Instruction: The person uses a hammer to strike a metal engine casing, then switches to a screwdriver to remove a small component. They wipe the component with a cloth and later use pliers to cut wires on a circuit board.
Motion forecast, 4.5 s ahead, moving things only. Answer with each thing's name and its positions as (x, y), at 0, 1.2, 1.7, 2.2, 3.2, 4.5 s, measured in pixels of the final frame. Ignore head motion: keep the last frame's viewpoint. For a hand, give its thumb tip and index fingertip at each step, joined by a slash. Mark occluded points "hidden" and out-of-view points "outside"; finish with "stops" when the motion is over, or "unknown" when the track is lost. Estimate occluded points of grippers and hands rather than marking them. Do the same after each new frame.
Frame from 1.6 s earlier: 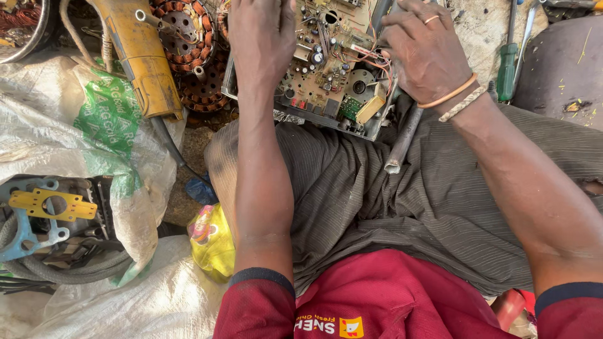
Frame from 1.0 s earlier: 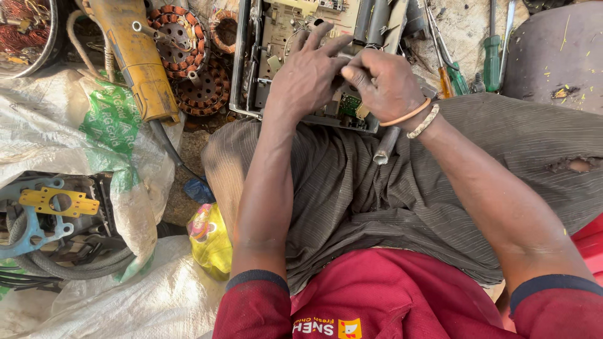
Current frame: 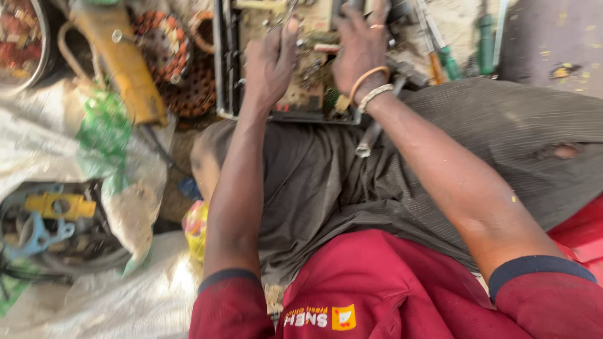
open electronic device with circuit board: (301, 55) (291, 23) (292, 41) (309, 66) (306, 81) (306, 66)
blue-handled metal snips: hidden hidden hidden (473, 58) (369, 63) (394, 46)
left hand: (289, 30)/(290, 56) (277, 20)/(260, 39) (276, 40)/(259, 54) (298, 48)/(284, 49) (292, 39)/(290, 45) (280, 27)/(271, 3)

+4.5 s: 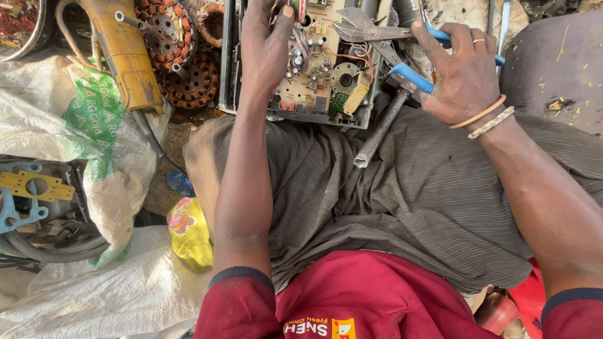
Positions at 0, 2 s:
open electronic device with circuit board: (309, 57) (316, 40)
blue-handled metal snips: (400, 45) (400, 9)
left hand: (289, 10)/outside outside
right hand: (423, 91)/(419, 30) (417, 69)/(434, 12)

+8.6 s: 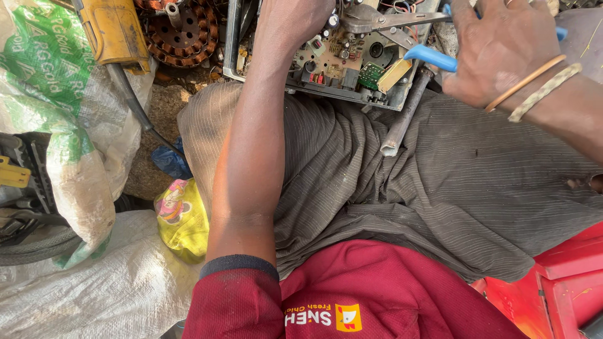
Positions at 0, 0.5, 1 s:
open electronic device with circuit board: (337, 47) (336, 42) (335, 35)
blue-handled metal snips: (415, 33) (410, 37) (443, 17)
right hand: (441, 69)/(465, 16) (439, 74)/(463, 48) (466, 65)/(508, 4)

